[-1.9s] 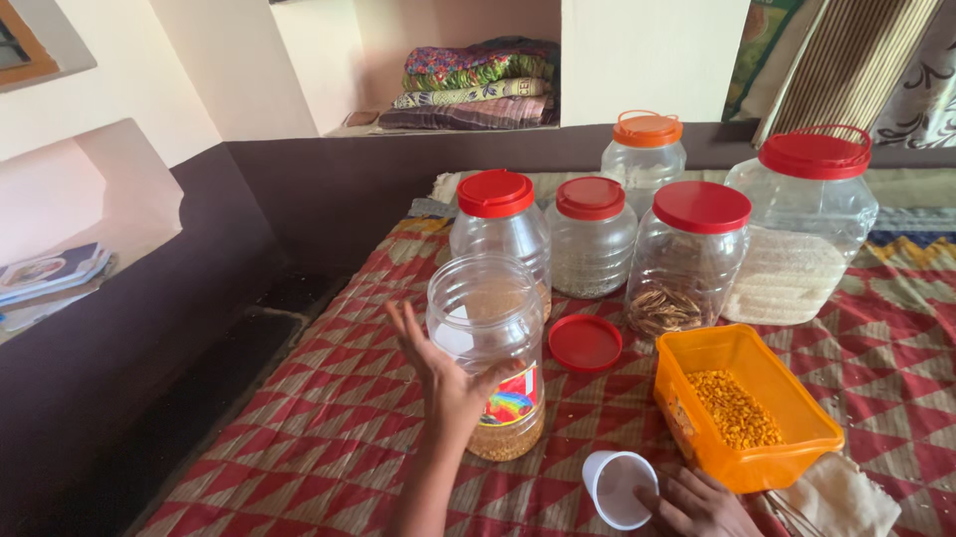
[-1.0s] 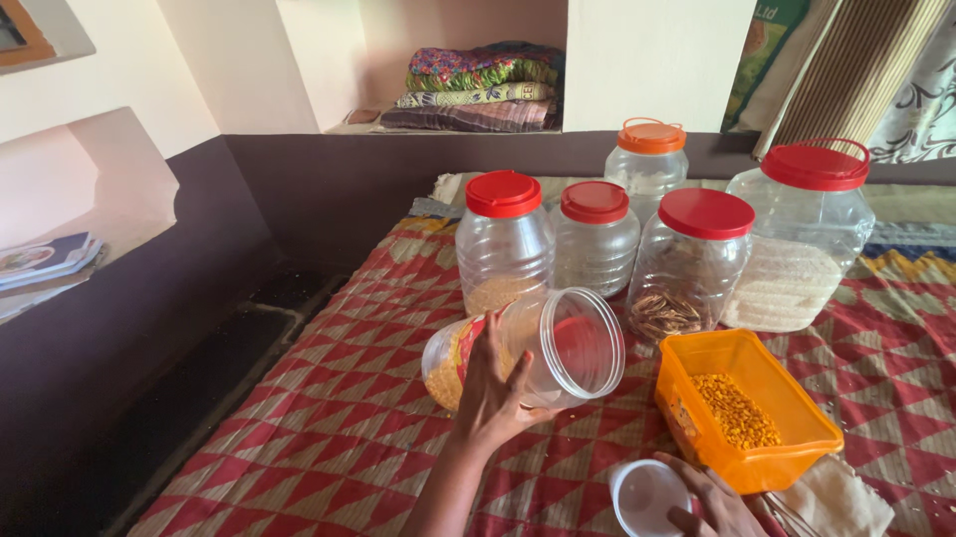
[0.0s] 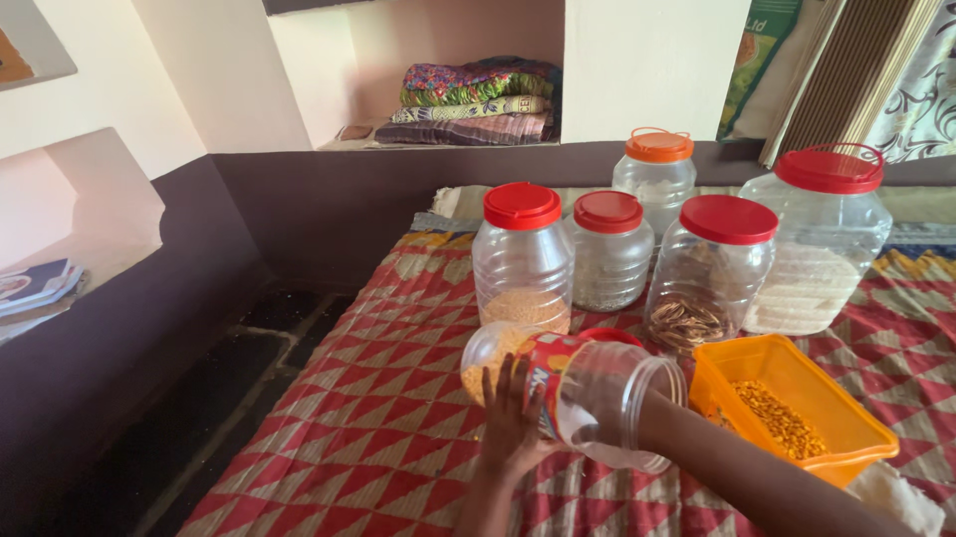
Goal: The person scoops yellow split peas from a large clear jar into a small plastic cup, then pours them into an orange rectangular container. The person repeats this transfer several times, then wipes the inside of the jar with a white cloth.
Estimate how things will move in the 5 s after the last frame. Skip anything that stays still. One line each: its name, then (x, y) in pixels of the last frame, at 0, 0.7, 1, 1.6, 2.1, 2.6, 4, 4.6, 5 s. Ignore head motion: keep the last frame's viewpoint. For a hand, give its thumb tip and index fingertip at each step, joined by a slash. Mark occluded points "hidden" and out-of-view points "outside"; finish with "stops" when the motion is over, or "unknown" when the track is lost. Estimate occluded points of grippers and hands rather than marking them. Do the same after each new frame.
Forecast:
clear jar with colorful label: (572, 391) (579, 394) (606, 404) (622, 385) (646, 379) (592, 371) stops
small plastic cup: hidden hidden hidden (676, 364) (794, 348) (845, 360) (887, 388) (821, 367) (793, 354)
left hand: (588, 443)/(537, 384) (591, 447)/(540, 379) (610, 454)/(563, 383) (653, 452)/(569, 369) (677, 459)/(571, 376) (629, 418)/(543, 380) (708, 522)/(723, 488) (713, 521)/(730, 490) (716, 526)/(729, 494)
right hand: (578, 441)/(565, 394) (582, 427)/(574, 397) (585, 425)/(575, 394) (662, 395)/(682, 344) (798, 380)/(820, 362) (838, 401)/(892, 385) (872, 431)/(892, 337) (812, 408)/(826, 327) (789, 386)/(804, 314)

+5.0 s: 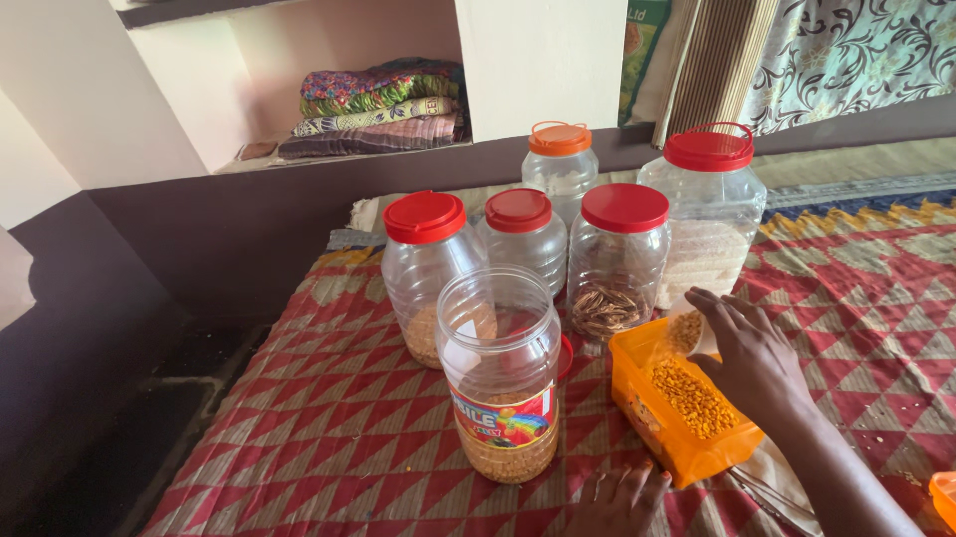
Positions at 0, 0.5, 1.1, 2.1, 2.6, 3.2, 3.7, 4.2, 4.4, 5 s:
clear jar with colorful label: (502, 380) (502, 380) (502, 380) (502, 380) (502, 380) (510, 378) (563, 422) (586, 448) stops
small plastic cup: (689, 331) (726, 325) (751, 353) (737, 322) (696, 381) (676, 402) (690, 418) hidden hidden hidden
left hand: (648, 506)/(656, 473) (651, 514)/(655, 473) outside/(657, 471) outside/(656, 472) (570, 438)/(500, 419) (542, 432)/(436, 367) (531, 489)/(510, 371) (565, 532)/(551, 396) (568, 526)/(564, 400) (572, 534)/(575, 406)
right hand: (690, 362)/(693, 291) (728, 359)/(726, 291) (760, 392)/(744, 311) (745, 360)/(694, 306) (701, 431)/(703, 368) (682, 453)/(693, 379) (704, 475)/(730, 401) (566, 489)/(563, 440) (569, 482)/(572, 448) (594, 484)/(587, 454)

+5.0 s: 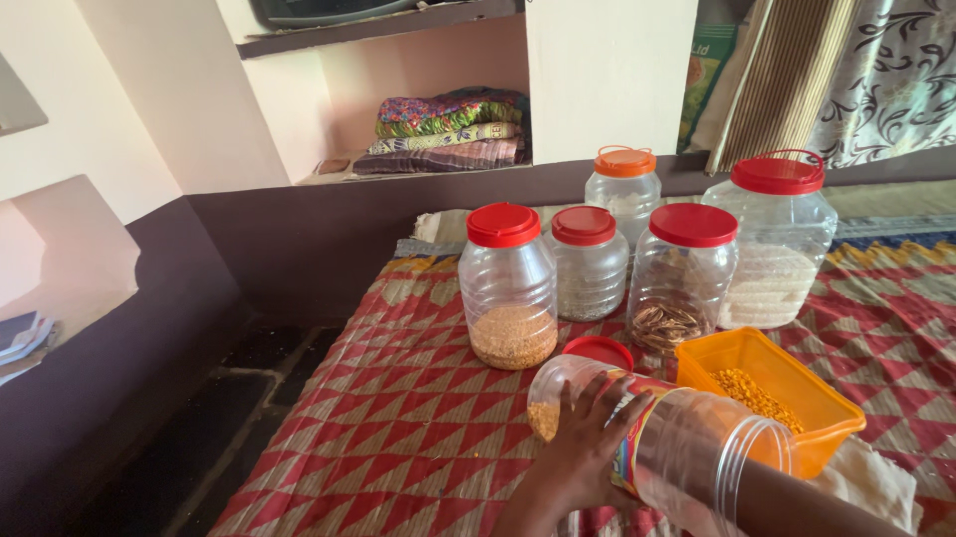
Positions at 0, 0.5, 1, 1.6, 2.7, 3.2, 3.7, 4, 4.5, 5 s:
clear jar with colorful label: (657, 443) (662, 438) (654, 402) (644, 384) (573, 376) stops
small plastic cup: hidden hidden (686, 374) (788, 350) (844, 367) (836, 387) (788, 366) (789, 348) (837, 364) (792, 361)
left hand: (638, 517)/(646, 396) (660, 506)/(647, 387) (682, 476)/(608, 365) (677, 458)/(598, 365) (675, 500)/(705, 469) (677, 498)/(689, 453) (675, 506)/(688, 453) stops
right hand: (654, 482)/(647, 454) (651, 473)/(636, 445) (718, 405)/(712, 377) (824, 388)/(826, 365) (823, 393)/(859, 353) (822, 420)/(851, 349) (771, 396)/(805, 333) (775, 376)/(798, 317) (824, 401)/(839, 333) (774, 392)/(778, 325)

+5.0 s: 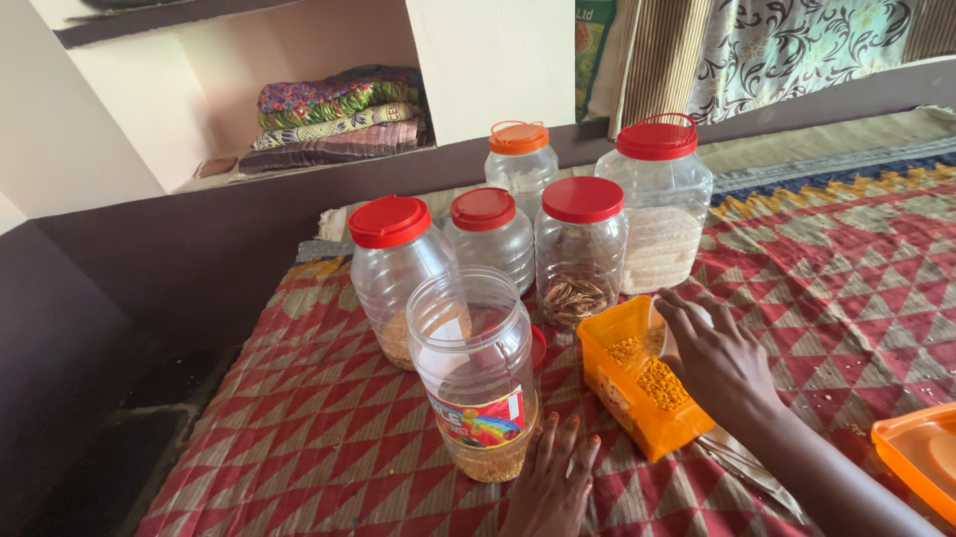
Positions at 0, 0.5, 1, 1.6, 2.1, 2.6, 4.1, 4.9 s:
clear jar with colorful label: (476, 379) (476, 379) (476, 379) (476, 379) (477, 381) (488, 386) (495, 415) (519, 423)
small plastic cup: (675, 331) (670, 299) (709, 322) (617, 386) (556, 487) (592, 490) (572, 451) hidden
left hand: (591, 481)/(590, 435) (592, 482)/(590, 436) (594, 485)/(590, 438) (521, 431)/(410, 399) (507, 420)/(405, 362) (495, 447)/(439, 389) (506, 452)/(452, 426) (522, 476)/(491, 430)
right hand: (663, 364)/(660, 297) (676, 317)/(657, 273) (706, 357)/(663, 306) (616, 433)/(632, 365) (559, 521)/(574, 474) (576, 522)/(607, 489) (572, 494)/(586, 428) (535, 459)/(516, 429)

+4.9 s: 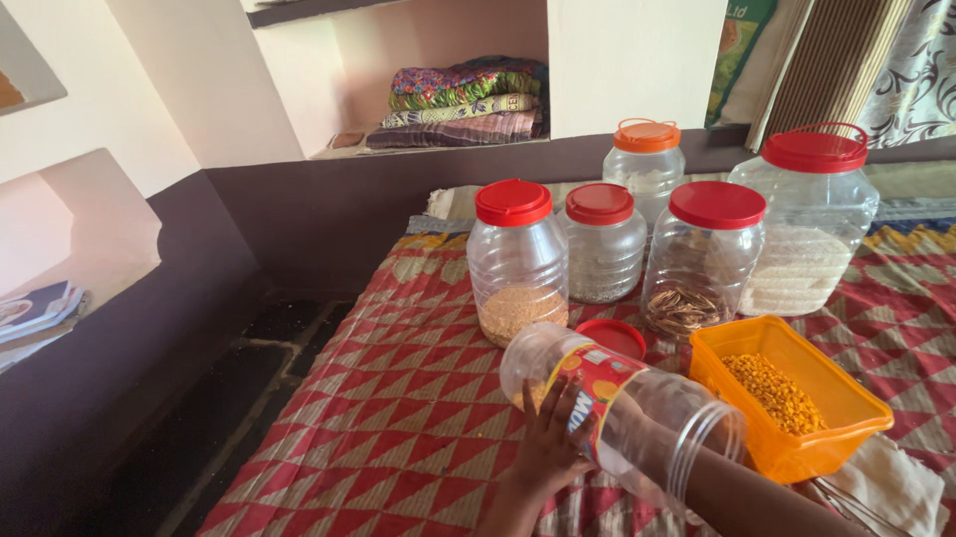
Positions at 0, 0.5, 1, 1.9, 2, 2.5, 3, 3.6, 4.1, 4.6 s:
clear jar with colorful label: (620, 413) (634, 420) (647, 421) (632, 364) (596, 360) (552, 352) stops
small plastic cup: hidden hidden hidden (833, 389) (799, 403) (670, 491) (675, 491) (630, 430) (627, 425) (664, 452)
left hand: (611, 466)/(595, 412) (623, 469)/(607, 420) (641, 478)/(623, 420) (665, 439)/(562, 362) (640, 414)/(536, 353) (679, 469)/(659, 433) (676, 522)/(662, 452) (659, 458)/(607, 401) (656, 452)/(605, 395) (679, 482)/(649, 421)
right hand: (619, 456)/(604, 423) (637, 459)/(623, 433) (643, 447)/(628, 429) (832, 417)/(893, 346) (806, 433)/(860, 361) (692, 478)/(693, 441) (691, 477)/(691, 446) (729, 480)/(733, 456) (727, 518)/(710, 508) (723, 501)/(705, 483)

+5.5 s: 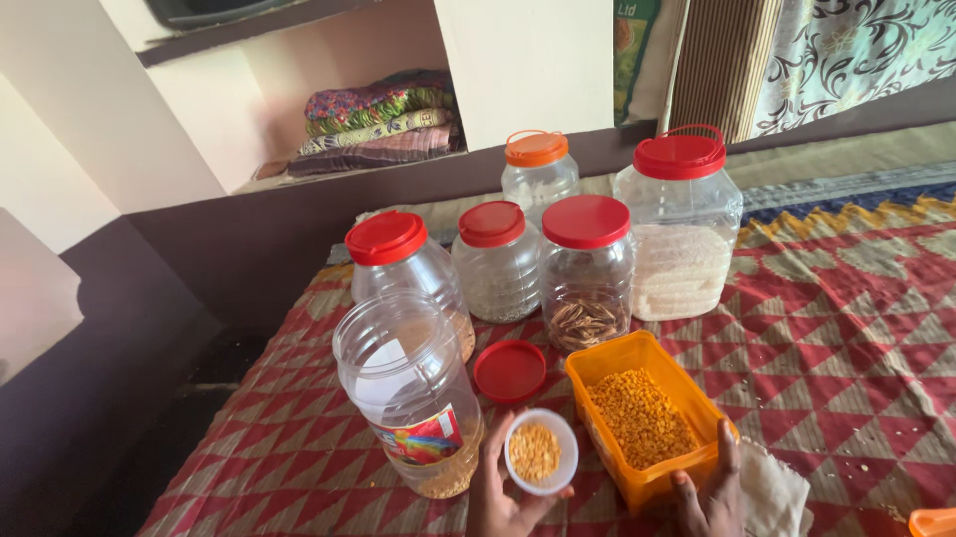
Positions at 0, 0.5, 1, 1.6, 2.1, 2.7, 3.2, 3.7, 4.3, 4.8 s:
small plastic cup: (539, 452) (612, 379) (624, 393) (638, 393) (660, 379) (653, 375) (650, 383) (524, 487) (510, 505) (510, 505)
orange rectangular container: (647, 419) (653, 424) (657, 424) (656, 426) (645, 429) (645, 431) (644, 432) (617, 435) stops
left hand: (570, 494)/(509, 418) (622, 415)/(611, 332) (609, 424)/(638, 356) (612, 423)/(659, 365) (633, 400)/(687, 350) (632, 384)/(687, 357) (651, 413)/(678, 346) (544, 516)/(513, 461) (462, 462)/(363, 421) (430, 465)/(314, 414)
right hand: (676, 471)/(727, 428) (686, 467)/(737, 429) (683, 467)/(734, 430) (682, 468)/(731, 430) (675, 468)/(724, 428) (675, 472)/(725, 430) (671, 468)/(723, 428) (648, 493)/(685, 448) outside/(641, 502) outside/(559, 525)

